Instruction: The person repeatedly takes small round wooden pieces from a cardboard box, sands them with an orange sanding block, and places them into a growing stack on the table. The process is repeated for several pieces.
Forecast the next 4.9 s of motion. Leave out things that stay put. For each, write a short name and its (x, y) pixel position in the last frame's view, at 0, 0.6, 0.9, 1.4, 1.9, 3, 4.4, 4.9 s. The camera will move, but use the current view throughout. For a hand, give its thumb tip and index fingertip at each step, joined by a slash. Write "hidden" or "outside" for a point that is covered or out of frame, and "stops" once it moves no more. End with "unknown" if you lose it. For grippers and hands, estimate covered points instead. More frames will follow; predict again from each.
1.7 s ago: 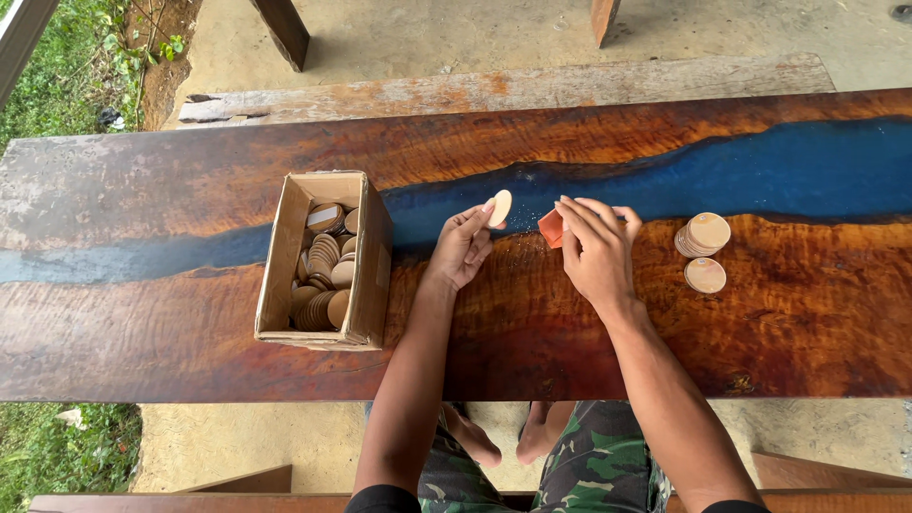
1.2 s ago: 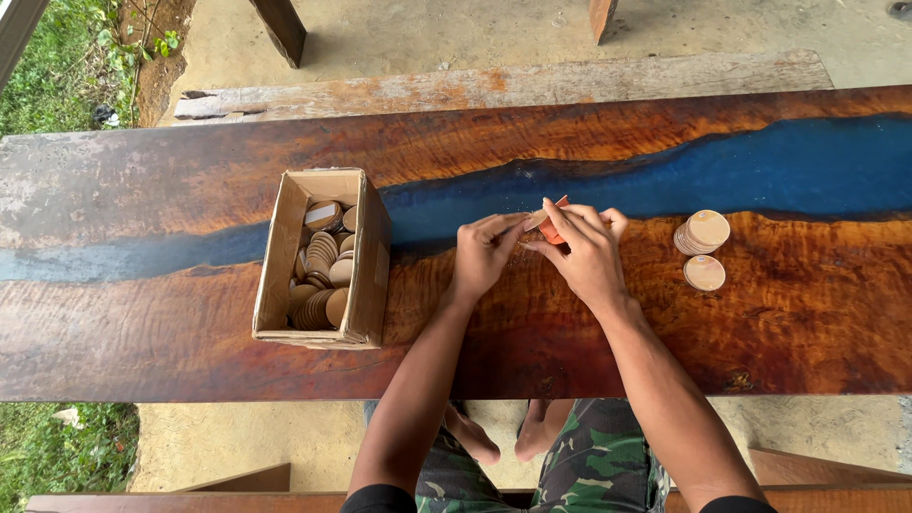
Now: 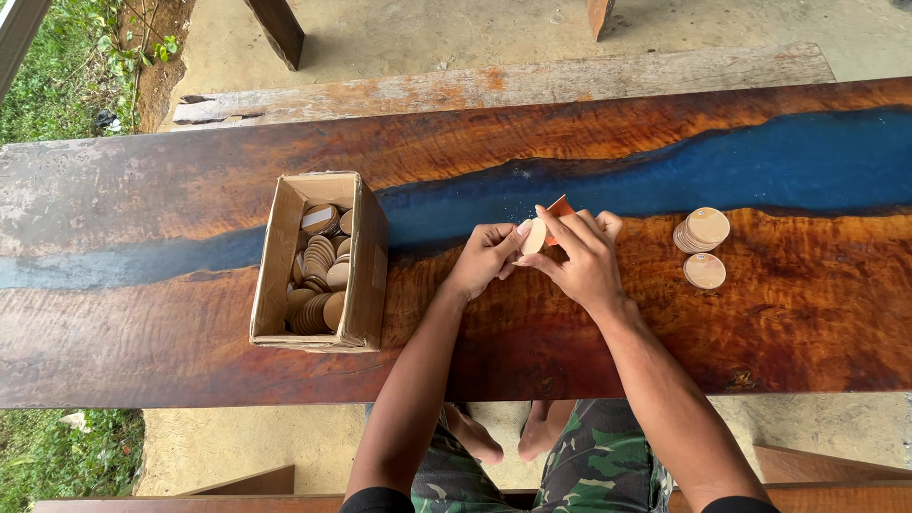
round wooden disc: (533, 237) (529, 235) (578, 214) (716, 272) (707, 272) (715, 266) stops
round wooden disc: hidden hidden hidden hidden hidden hidden (304, 266) (551, 209)
left hand: (525, 224)/(528, 248) (519, 224)/(518, 245) (499, 203)/(508, 230) (504, 202)/(510, 234) (502, 206)/(509, 233) (497, 204)/(507, 216) (501, 203)/(507, 209) (518, 189)/(534, 212)
right hand: (518, 259)/(538, 209) (522, 255)/(530, 216) (560, 228)/(587, 189) (690, 283)/(734, 265) (686, 285)/(724, 268) (521, 240)/(534, 247) (306, 261)/(312, 256) (557, 213)/(559, 214)

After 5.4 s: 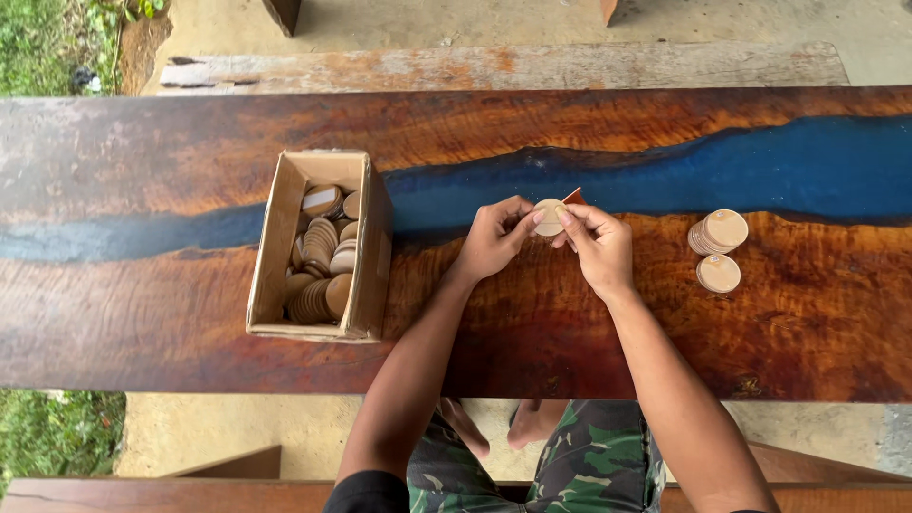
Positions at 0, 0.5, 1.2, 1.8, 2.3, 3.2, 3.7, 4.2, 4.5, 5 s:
round wooden disc: (549, 217) (539, 211) (542, 209) (538, 217) (538, 212) (518, 196) (519, 201) (523, 210) (528, 221) (518, 210)
orange sanding block: (573, 201) (573, 201) (573, 201) (573, 201) (573, 201) (553, 208) (547, 218) (568, 216) (551, 225) (531, 224)
left hand: (539, 213)/(538, 226) (524, 205)/(527, 227) (527, 211)/(530, 215) (528, 207)/(522, 241) (522, 206)/(524, 231) (502, 196)/(510, 214) (508, 195)/(512, 221) (511, 202)/(514, 229) (519, 211)/(517, 236) (506, 197)/(507, 224)
right hand: (561, 210)/(554, 209) (563, 205)/(547, 211) (557, 208)/(546, 206) (531, 234)/(554, 192) (532, 229)/(549, 198) (545, 231)/(559, 210) (532, 244)/(544, 203) (579, 209)/(573, 209) (533, 234)/(545, 222) (545, 233)/(526, 225)

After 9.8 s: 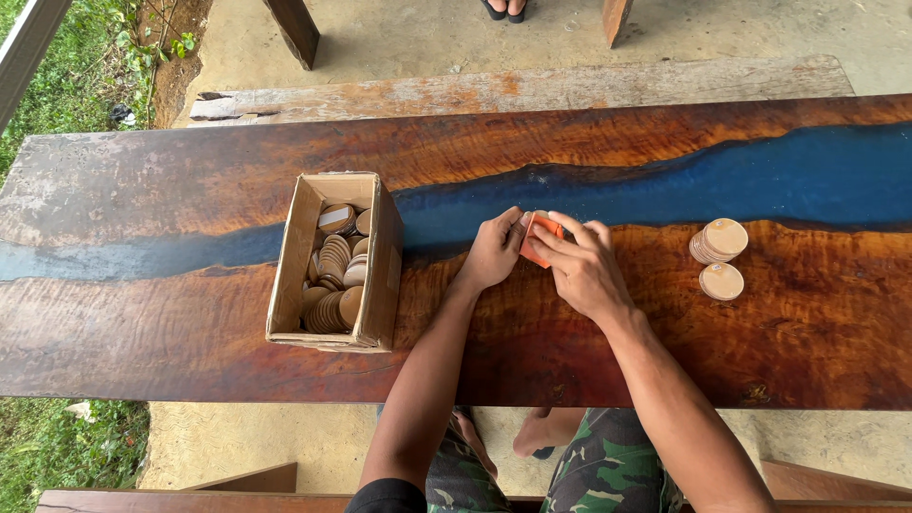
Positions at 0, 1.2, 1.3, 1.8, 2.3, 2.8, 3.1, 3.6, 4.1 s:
orange sanding block: (542, 239) (559, 224) (558, 228) (546, 233) (567, 220) (555, 226) (566, 219) (551, 234) (543, 235)
right hand: (557, 249)/(532, 244) (567, 241)/(544, 234) (569, 242)/(546, 236) (560, 246)/(537, 239) (570, 238)/(551, 228) (565, 242)/(545, 235) (571, 237)/(552, 228) (561, 245)/(539, 241) (558, 249)/(534, 241)

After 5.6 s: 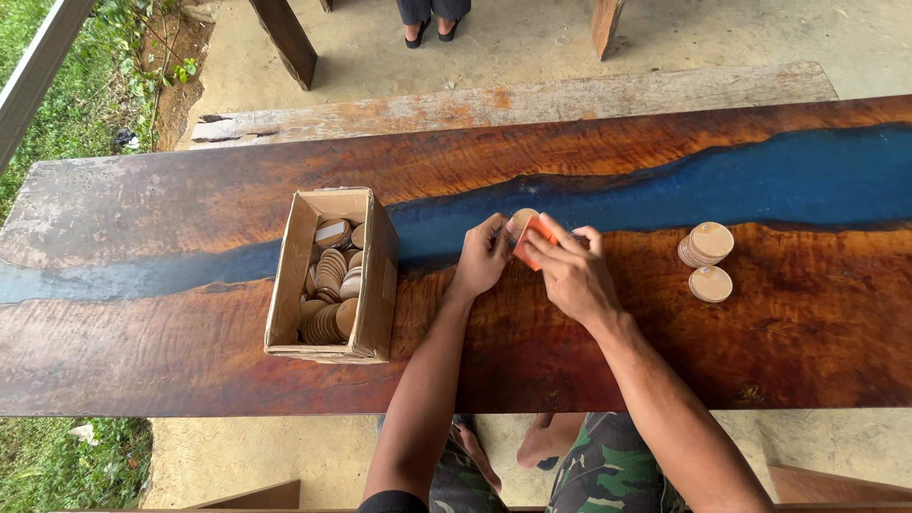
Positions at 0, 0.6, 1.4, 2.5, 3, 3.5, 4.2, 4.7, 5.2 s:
orange sanding block: (533, 242) (547, 231) (535, 244) (530, 247) (547, 230) (534, 244) (532, 246) (543, 233) (538, 239)

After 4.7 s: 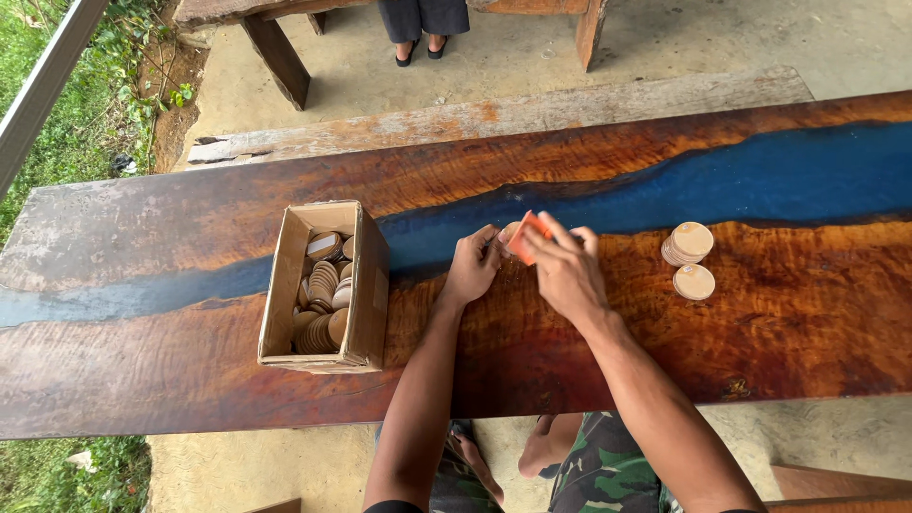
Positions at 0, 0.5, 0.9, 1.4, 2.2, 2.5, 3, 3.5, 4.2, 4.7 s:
orange sanding block: (529, 238) (525, 245) (523, 248) (522, 243) (533, 235) (525, 241) (533, 239) (519, 249) (526, 241) (516, 256)

